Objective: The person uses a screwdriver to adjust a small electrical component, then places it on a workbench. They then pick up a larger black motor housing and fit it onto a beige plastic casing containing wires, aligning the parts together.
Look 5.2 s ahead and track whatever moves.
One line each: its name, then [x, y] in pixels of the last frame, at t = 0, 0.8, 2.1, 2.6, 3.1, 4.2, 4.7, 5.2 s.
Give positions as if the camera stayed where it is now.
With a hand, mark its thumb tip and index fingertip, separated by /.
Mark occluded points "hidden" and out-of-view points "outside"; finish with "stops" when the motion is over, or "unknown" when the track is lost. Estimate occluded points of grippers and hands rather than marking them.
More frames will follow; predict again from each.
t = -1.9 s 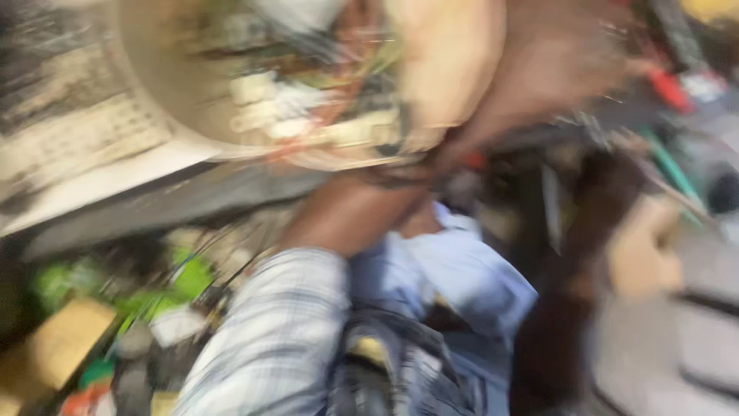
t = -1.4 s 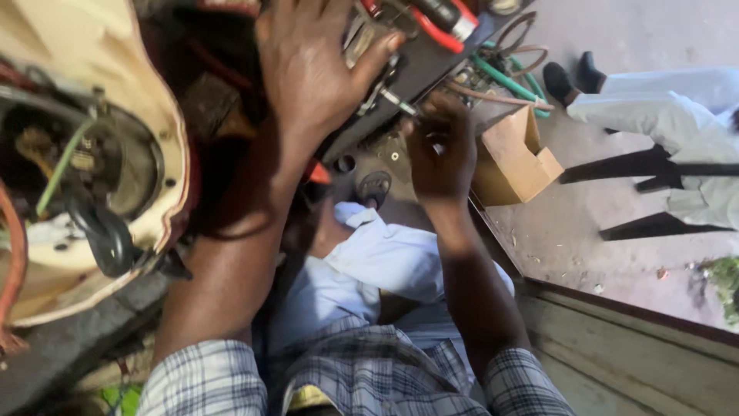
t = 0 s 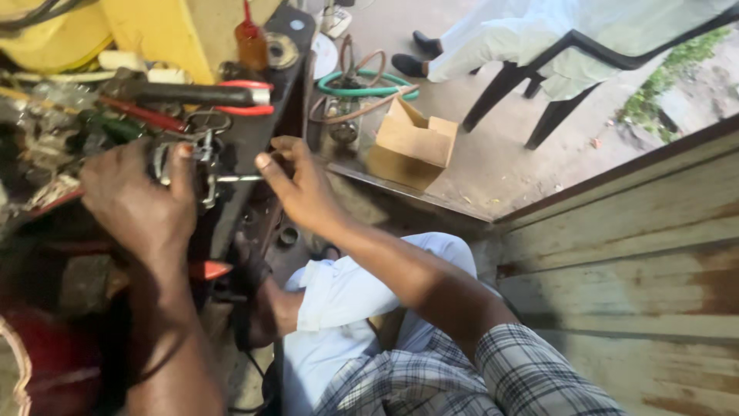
small metal electric motor with shaft: [191, 171] [180, 170] [183, 170] [179, 171] [178, 190] stops
left hand: [180, 162]/[151, 155] [186, 148]/[144, 143] [190, 144]/[145, 138] [190, 145]/[147, 141] [270, 215]/[238, 208] outside outside/[577, 401] outside/[549, 385]
right hand: [255, 157]/[266, 141] [256, 186]/[259, 173] [251, 182]/[252, 172] [294, 211]/[300, 215] [374, 252]/[373, 251] [367, 288]/[368, 287] stops

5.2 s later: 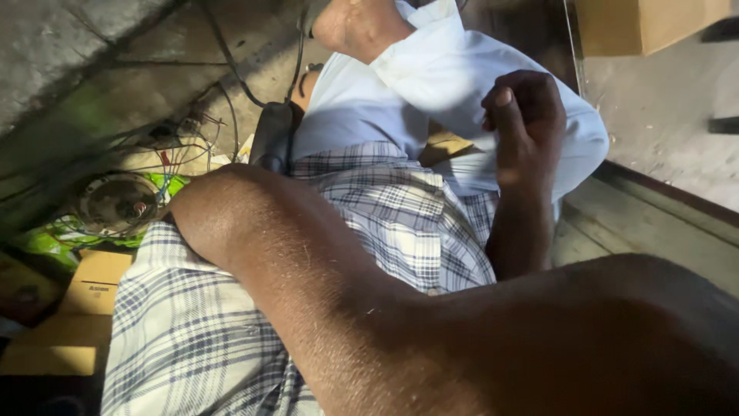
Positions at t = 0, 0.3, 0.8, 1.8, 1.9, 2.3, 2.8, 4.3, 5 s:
left hand: outside/[676, 398] outside/[692, 408] outside/[672, 378] unknown
right hand: [502, 86]/[505, 84] [494, 92]/[497, 91] [494, 90]/[496, 88] [458, 80]/[462, 71] [457, 77]/[461, 69] [460, 60]/[465, 50] outside outside [609, 149]/[609, 132]

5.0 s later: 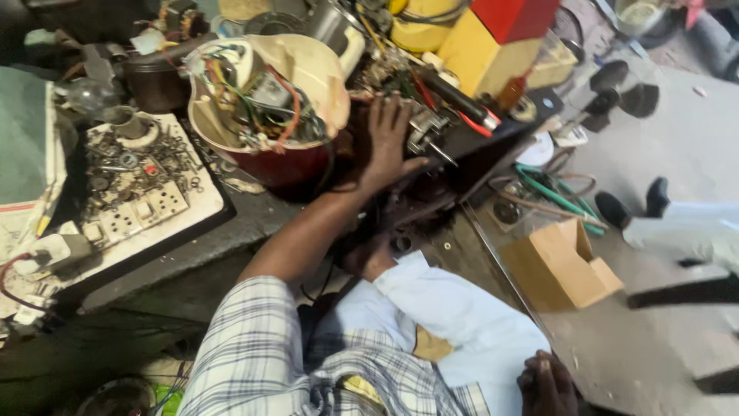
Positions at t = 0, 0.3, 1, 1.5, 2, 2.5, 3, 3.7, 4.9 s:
red and cream mixer housing with wiring: [275, 104] [275, 104] [275, 104] [275, 104] [275, 104] [275, 104] [275, 104] [273, 108] [247, 44]
left hand: [428, 162]/[410, 97] [398, 195]/[386, 135] [392, 204]/[378, 152] [392, 206]/[381, 159] [399, 201]/[382, 152] [394, 202]/[377, 156] [387, 208]/[369, 166] [380, 240]/[378, 224] [204, 95]/[223, 109]
right hand: [545, 353]/[540, 341] [551, 374]/[550, 363] [567, 390]/[563, 378] [514, 337]/[513, 323] [474, 317]/[468, 304] [405, 289]/[397, 280] [400, 301]/[395, 290] [406, 141]/[400, 127] [366, 133]/[366, 137]

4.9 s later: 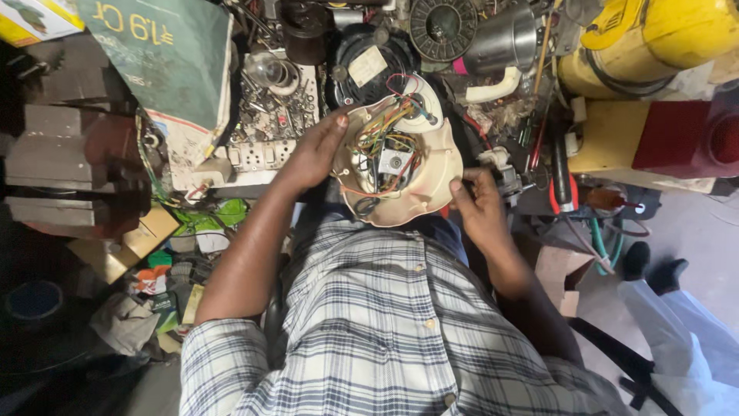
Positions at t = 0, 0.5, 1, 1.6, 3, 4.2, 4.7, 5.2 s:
cream plastic panel with rotary switch: [421, 102] [427, 103] [435, 94] [433, 113] [420, 112] [429, 103] [429, 89] [407, 79]
left hand: [348, 114]/[358, 101] [362, 108]/[372, 96] [366, 110]/[374, 100] [367, 106]/[375, 97] [367, 109]/[378, 101] [406, 96]/[413, 68] unknown
right hand: [457, 178]/[458, 171] [442, 117]/[447, 107] [464, 95]/[464, 83] [476, 96]/[449, 87] [451, 92]/[445, 98] [467, 111]/[464, 98] [447, 101]/[454, 74] [441, 73]/[430, 58]

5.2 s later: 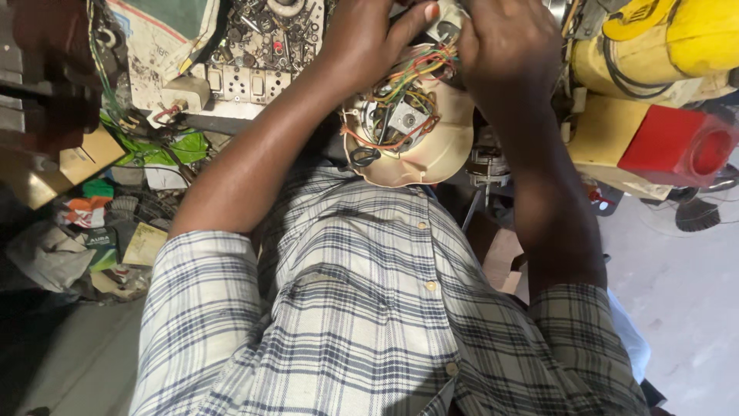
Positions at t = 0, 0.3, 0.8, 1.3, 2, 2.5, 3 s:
cream plastic panel with rotary switch: [446, 23] [456, 24] [467, 42] [461, 70] [457, 71] [450, 72] [456, 71]
right hand: [479, 26]/[473, 5] [491, 29]/[493, 21] [496, 43]/[509, 30] [482, 69]/[488, 66] [480, 73]/[489, 81] [471, 76]/[481, 82] [495, 64]/[484, 63]

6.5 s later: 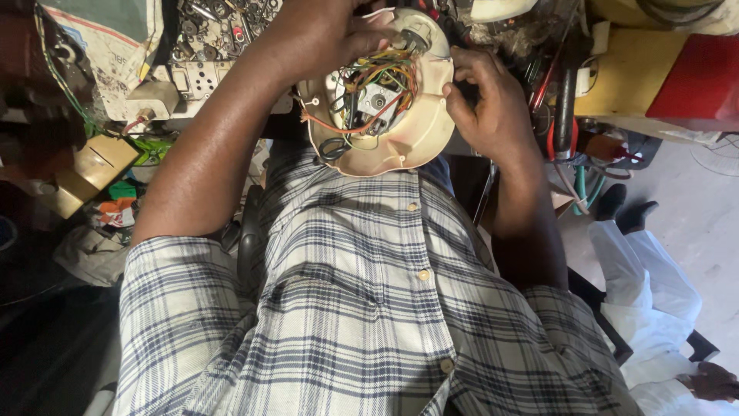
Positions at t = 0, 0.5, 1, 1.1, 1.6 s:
red and cream mixer housing with wiring: [375, 102] [378, 98] [375, 86] [373, 84] [368, 92]
right hand: [447, 88]/[455, 52] [447, 85]/[456, 48] [441, 70]/[448, 29] [439, 69]/[445, 29] [439, 84]/[445, 50]

